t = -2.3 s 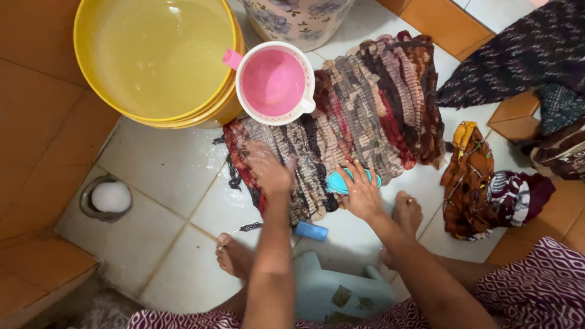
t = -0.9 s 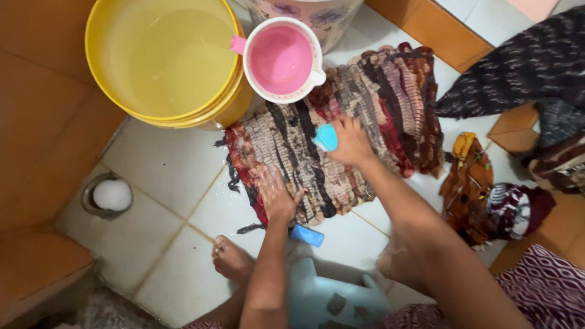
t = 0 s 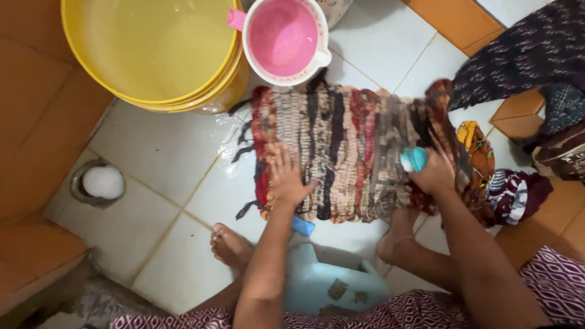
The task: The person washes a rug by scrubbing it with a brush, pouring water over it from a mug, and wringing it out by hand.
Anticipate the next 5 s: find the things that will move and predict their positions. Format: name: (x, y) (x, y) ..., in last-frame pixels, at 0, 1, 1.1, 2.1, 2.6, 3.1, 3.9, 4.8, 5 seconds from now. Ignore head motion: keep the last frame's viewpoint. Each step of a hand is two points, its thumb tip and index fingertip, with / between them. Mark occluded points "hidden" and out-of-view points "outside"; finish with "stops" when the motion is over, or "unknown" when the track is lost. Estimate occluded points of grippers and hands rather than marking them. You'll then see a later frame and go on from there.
turquoise scrub brush: (416, 160) (286, 156) (294, 203) (335, 117) (330, 119) (250, 123) (287, 107) (355, 169) (432, 136)
left hand: (317, 177)/(290, 146) (302, 212)/(253, 191) (301, 210)/(252, 190) (301, 207)/(251, 188) (300, 205)/(249, 187) (300, 201)/(250, 182) (299, 201)/(249, 182) (298, 207)/(249, 185) (296, 203)/(255, 186)
right hand: (409, 172)/(425, 148) (302, 168)/(287, 153) (307, 191)/(291, 181) (334, 132)/(338, 95) (330, 135)/(337, 92) (278, 138)/(259, 140) (307, 126)/(299, 124) (354, 169)/(350, 147) (406, 125)/(436, 103)

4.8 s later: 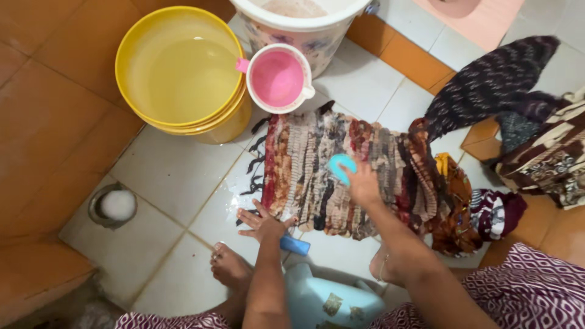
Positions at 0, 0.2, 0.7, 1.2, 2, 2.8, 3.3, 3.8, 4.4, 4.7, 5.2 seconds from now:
striped woven rag rug: (346, 174) (344, 173) (354, 173) (378, 187) (426, 219) (344, 219) (334, 213) (342, 215) (349, 215) (356, 220) (343, 208)
turquoise scrub brush: (344, 168) (403, 142) (334, 168) stops
left hand: (296, 222)/(251, 202) (294, 218)/(257, 202) (284, 176)/(280, 172) (328, 169)/(334, 170) (325, 174)/(321, 158) (319, 181)/(306, 163) (307, 178)/(302, 164) (268, 173)/(281, 143) (306, 169)/(302, 191) (298, 173)/(299, 197) (300, 189)/(290, 147)
right hand: (346, 186)/(342, 166) (388, 145)/(411, 126) (300, 189)/(300, 170) (317, 206)/(334, 157) (490, 198)/(462, 194) (357, 191)/(345, 151) (325, 184)/(305, 175) (319, 203)/(295, 205) (284, 218)/(282, 207) (281, 220)/(291, 206) (348, 196)/(327, 176)

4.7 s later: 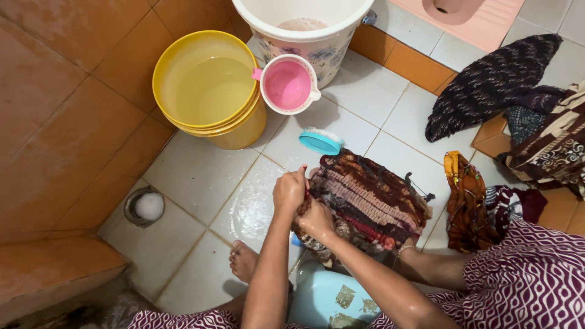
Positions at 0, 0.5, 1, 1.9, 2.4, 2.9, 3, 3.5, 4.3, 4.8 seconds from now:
striped woven rag rug: (361, 208) (344, 190) (426, 157) (355, 160) (379, 162) (377, 171) (376, 172) (357, 170) stops
left hand: (304, 164)/(307, 188) (304, 174)/(296, 142) (378, 213)/(378, 179) (377, 123)/(363, 119) (360, 172)/(375, 156) (340, 198)/(357, 189) (344, 193)/(357, 184) (335, 154)/(341, 156) (311, 148)/(327, 160) (323, 144)/(344, 138)
right hand: (292, 212)/(301, 200) (345, 174)/(327, 161) (462, 152)/(429, 120) (356, 153)/(351, 161) (407, 149)/(378, 141) (431, 149)/(397, 128) (433, 149)/(394, 128) (366, 176)/(336, 181) (344, 186)/(328, 189) (381, 184)/(343, 178)

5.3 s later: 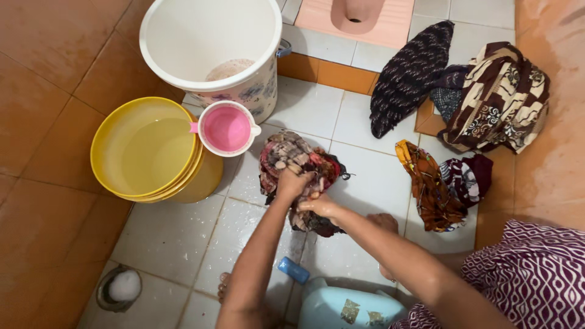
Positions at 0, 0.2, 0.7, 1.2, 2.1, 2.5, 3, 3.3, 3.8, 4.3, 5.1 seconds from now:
striped woven rag rug: (300, 175) (298, 177) (301, 189) (299, 192) (289, 186) (297, 187) (338, 209) (368, 172) (321, 208) (318, 209) (334, 209)
left hand: (314, 174)/(310, 172) (315, 183)/(303, 182) (314, 192)/(312, 194) (280, 196)/(303, 173) (301, 203)/(296, 201) (291, 184)/(302, 180) (347, 237)/(360, 217) (338, 233)/(354, 201) (275, 143)/(292, 134) (316, 172)/(313, 164) (336, 179)/(339, 177)
right hand: (298, 207)/(299, 205) (302, 216)/(317, 197) (318, 226)/(310, 239) (333, 207)/(313, 228) (310, 243)/(318, 223) (341, 181)/(317, 200) (353, 164)/(315, 170) (393, 128)/(362, 125) (338, 180)/(310, 191) (304, 213)/(302, 211) (370, 156)/(337, 159)

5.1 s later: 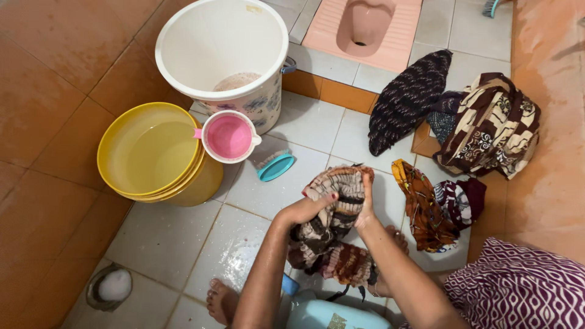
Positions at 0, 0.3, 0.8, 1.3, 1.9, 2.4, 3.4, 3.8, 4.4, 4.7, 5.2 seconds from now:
striped woven rag rug: (331, 224) (325, 220) (315, 234) (314, 240) (322, 241) (324, 228) (278, 197) (290, 193) (305, 214) (300, 213) (314, 206)
left hand: (333, 194)/(336, 193) (313, 197)/(316, 198) (294, 198)/(302, 162) (321, 189)/(313, 189) (324, 187)/(320, 183) (289, 213)/(273, 208) (127, 215)/(136, 216) (331, 217)/(327, 217) (273, 238)/(252, 216) (251, 214)/(241, 195) (283, 232)/(275, 222)
right hand: (367, 173)/(335, 175) (350, 176)/(331, 175) (317, 214)/(298, 217) (304, 214)/(302, 214) (314, 203)/(320, 190) (328, 185)/(352, 165) (345, 164)/(348, 128) (361, 149)/(351, 140) (327, 224)/(326, 201) (321, 215)/(320, 193) (288, 175)/(281, 155)

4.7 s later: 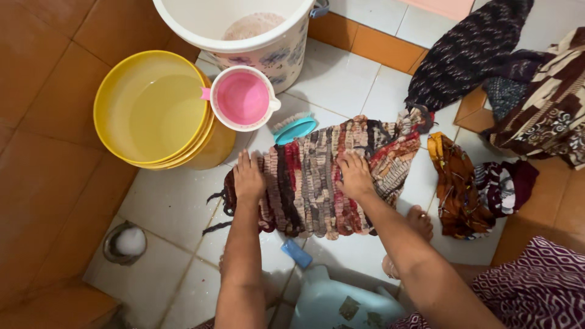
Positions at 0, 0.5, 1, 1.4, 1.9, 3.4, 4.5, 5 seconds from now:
striped woven rag rug: (315, 181) (335, 179) (332, 184) (330, 179) (319, 171) (344, 172) stops
turquoise scrub brush: (295, 129) (295, 129) (318, 113) (345, 100) (331, 123) (334, 157) (297, 139) (282, 129)
pink mug with white rim: (242, 98) (242, 98) (242, 98) (242, 98) (242, 98) (146, 69) (119, 95) (216, 192)
left hand: (261, 173)/(252, 152) (295, 198)/(287, 187) (280, 184)/(268, 180) (249, 143)/(249, 143) (318, 186)/(287, 163) (167, 99)/(161, 88) (134, 111)/(116, 112) (238, 202)/(224, 182)
right hand: (338, 183)/(339, 159) (306, 135)/(301, 111) (333, 114)/(336, 114) (360, 105)/(362, 107) (347, 121)/(350, 121) (366, 142)/(338, 134) (299, 133)/(308, 122) (279, 136)/(304, 116)

